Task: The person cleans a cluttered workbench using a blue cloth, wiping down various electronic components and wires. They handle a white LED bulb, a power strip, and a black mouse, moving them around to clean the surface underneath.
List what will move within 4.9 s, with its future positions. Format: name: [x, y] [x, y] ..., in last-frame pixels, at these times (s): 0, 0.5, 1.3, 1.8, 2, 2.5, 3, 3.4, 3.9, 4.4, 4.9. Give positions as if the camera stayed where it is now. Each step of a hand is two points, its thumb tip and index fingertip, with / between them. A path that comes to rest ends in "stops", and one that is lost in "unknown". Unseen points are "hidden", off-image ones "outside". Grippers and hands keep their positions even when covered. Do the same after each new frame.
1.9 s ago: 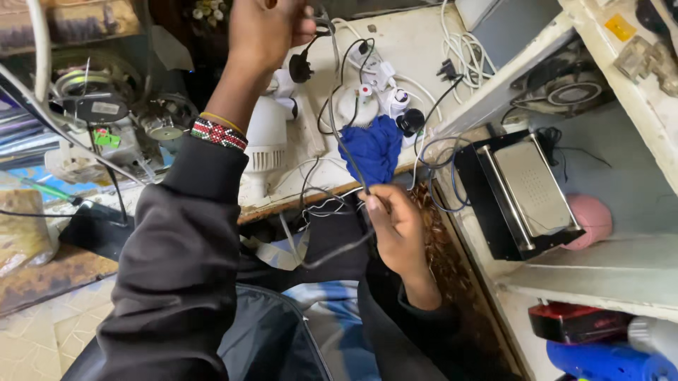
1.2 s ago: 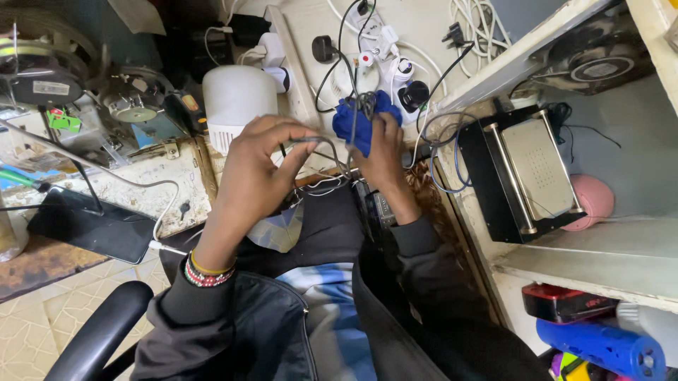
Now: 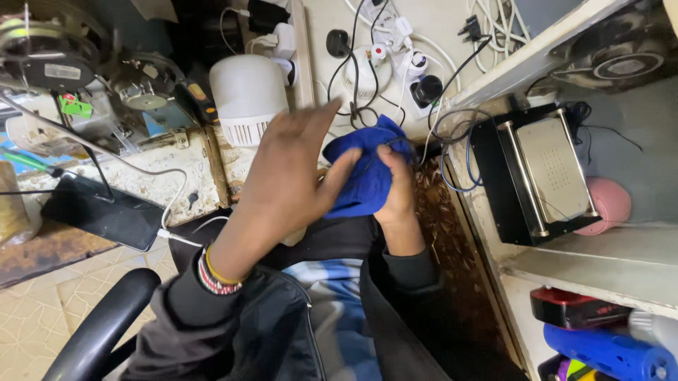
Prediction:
blue cloth: [366, 167] [329, 148] [319, 123] [367, 145] [351, 152] [402, 70] [342, 106] [385, 48] [368, 42] [353, 34] [360, 42]
black power cord with plug: [360, 114] [347, 107] [334, 122] [338, 156] [337, 162] [353, 150] [326, 111] [346, 156] [303, 125] [342, 137] [335, 175]
left hand: [358, 159]/[341, 108] [336, 196]/[333, 194] [328, 166]/[314, 155] [324, 157]/[329, 127] [331, 160]/[327, 155] [331, 195]/[337, 180] [336, 168]/[324, 154] [330, 237]/[337, 245] [320, 183]/[250, 142] [340, 190]/[344, 204] [323, 288]/[316, 292]
right hand: [384, 155]/[383, 128] [324, 193]/[327, 161] [332, 152]/[329, 130] [343, 188]/[339, 166] [333, 182]/[332, 166] [421, 30]/[412, 35] [320, 104]/[334, 95] [382, 28]/[380, 32] [370, 12]/[366, 18] outside outside/[359, 7]

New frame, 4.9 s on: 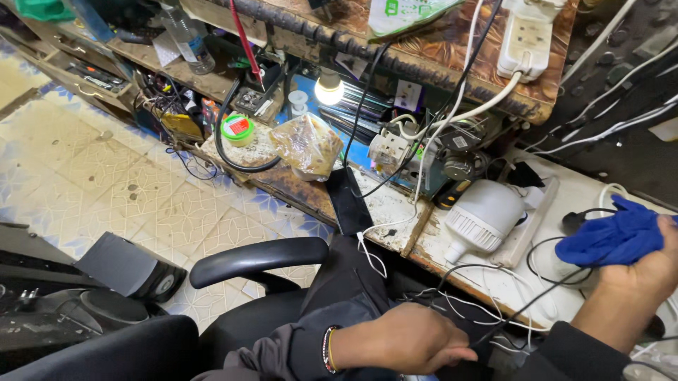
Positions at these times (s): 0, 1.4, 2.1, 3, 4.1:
blue cloth: [617, 237] [506, 329] [589, 261] [573, 259] [572, 273]
black power cord with plug: [530, 302] [554, 298] [558, 243] [573, 222] [582, 251]
left hand: [473, 364]/[449, 365] [586, 235]/[605, 267] [537, 298]/[531, 230] [523, 242]/[549, 222] [557, 254]/[554, 280]
right hand: [667, 224]/[637, 216] [502, 353]/[514, 318] [615, 254]/[612, 239] [601, 260]/[608, 246] [613, 290]/[578, 260]

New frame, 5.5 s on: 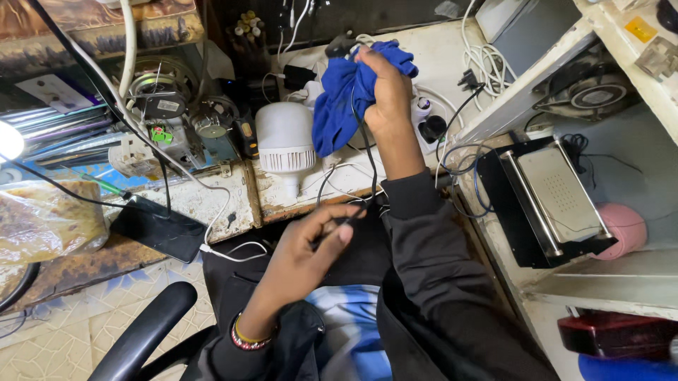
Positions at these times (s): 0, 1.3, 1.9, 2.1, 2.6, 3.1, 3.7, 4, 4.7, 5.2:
blue cloth: [350, 95] [365, 159] [334, 105] [361, 87] [346, 164] [375, 167] [311, 196] [321, 184] [306, 203] [310, 175]
black power cord with plug: [371, 164] [338, 117] [335, 177] [350, 186] [332, 143] [277, 179] hidden hidden [327, 302] [323, 298]
left hand: [350, 235]/[361, 222] [350, 174]/[344, 172] [322, 253]/[337, 233] [317, 289]/[337, 271] [306, 193]/[308, 151] [259, 181]/[275, 165] [279, 186]/[294, 154] [295, 198]/[312, 166] [306, 204]/[310, 169] [283, 206]/[295, 190]
right hand: [363, 56]/[363, 60] [362, 160]/[356, 158] [344, 70]/[349, 65] [375, 30]/[378, 34] [357, 140]/[335, 142] [398, 143]/[379, 133] [306, 216]/[293, 168] [311, 194]/[314, 170] [299, 216]/[306, 162] [289, 242]/[289, 192]

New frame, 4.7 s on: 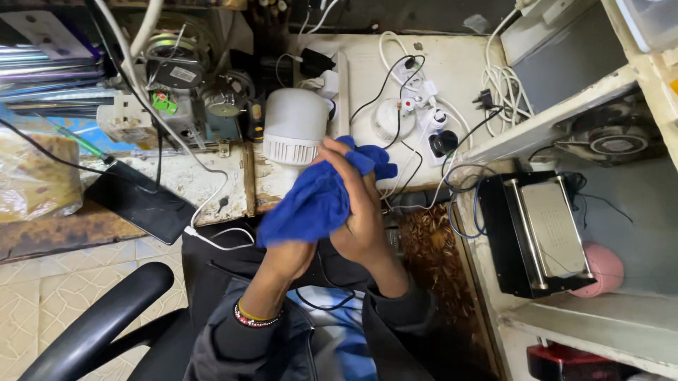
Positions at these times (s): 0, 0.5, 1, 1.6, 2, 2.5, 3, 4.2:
blue cloth: [318, 198] [323, 166] [349, 179] [346, 179] [374, 187] [352, 167] [451, 162] [419, 208]
black power cord with plug: [323, 304] [319, 298] [317, 221] [321, 278] [289, 224] [293, 208] [315, 195] [326, 159]
left hand: [315, 197]/[322, 160] [288, 196]/[303, 179] [299, 198]/[312, 204] [314, 203]/[330, 230] [262, 191]/[311, 226] [261, 191]/[297, 210] [326, 204]/[323, 184] [321, 197]/[316, 168]
right hand: [310, 211]/[324, 153] [289, 235]/[298, 182] [319, 220]/[331, 188] [320, 214]/[333, 197] [432, 159]/[415, 162] [347, 187]/[363, 175] [483, 150]/[471, 143] [438, 192]/[412, 182]

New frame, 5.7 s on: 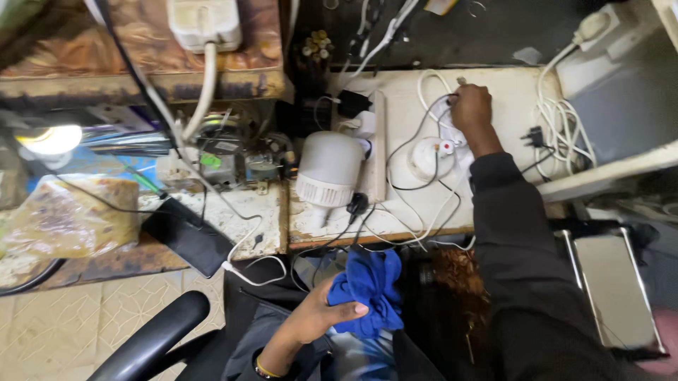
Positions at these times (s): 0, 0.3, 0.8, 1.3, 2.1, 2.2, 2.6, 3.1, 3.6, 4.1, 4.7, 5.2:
blue cloth: [368, 291] [364, 291] [362, 287] [361, 288] [362, 290] [362, 282] [414, 214] [466, 84] [467, 82] [536, 72] stops
thin black cable with small connector: [403, 148] [393, 141] [393, 141] [393, 141] [388, 138] stops
left hand: [367, 314]/[358, 303] [359, 312]/[352, 304] [358, 309]/[354, 300] [355, 309]/[355, 298] [354, 311]/[358, 295] [351, 303]/[353, 296] [384, 283]/[378, 224] [359, 287]/[375, 278] [346, 278]/[362, 270] [339, 227]/[344, 228] [335, 228]/[341, 224] [333, 223]/[340, 220]
right hand: [447, 94]/[448, 98] [443, 87]/[440, 93] [446, 84]/[445, 89] [449, 84]/[451, 73] [438, 99]/[414, 76] [459, 84]/[456, 59] [412, 234]/[416, 193] [419, 102]/[445, 83] [463, 84]/[482, 73] [468, 73]/[474, 57] outside/[482, 8] unknown

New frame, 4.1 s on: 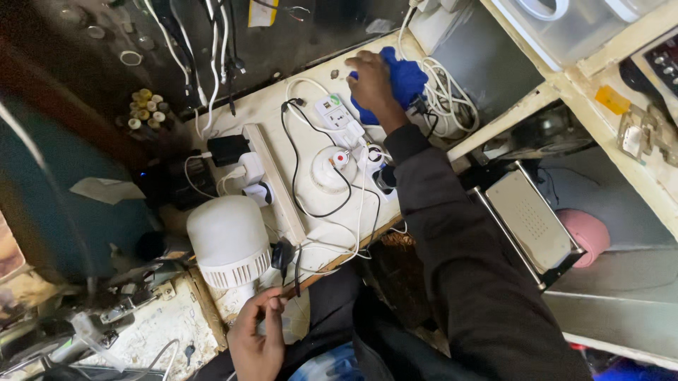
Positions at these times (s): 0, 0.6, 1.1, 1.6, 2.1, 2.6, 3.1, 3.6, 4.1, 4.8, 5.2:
blue cloth: [397, 83] [397, 83] [397, 83] [397, 83] [355, 74] [327, 96] [336, 85] [339, 80] [345, 57] [356, 73] [354, 101]
left hand: [273, 306]/[281, 298] [272, 299]/[278, 290] [268, 294]/[275, 286] [267, 294]/[273, 286] [259, 295]/[262, 286] [262, 300]/[263, 287] [261, 299]/[263, 288] [263, 293]/[266, 283] [263, 290]/[268, 282] [263, 304]/[266, 296] [267, 314]/[269, 303]
right hand: [340, 81]/[338, 63] [310, 13]/[321, 21] unknown

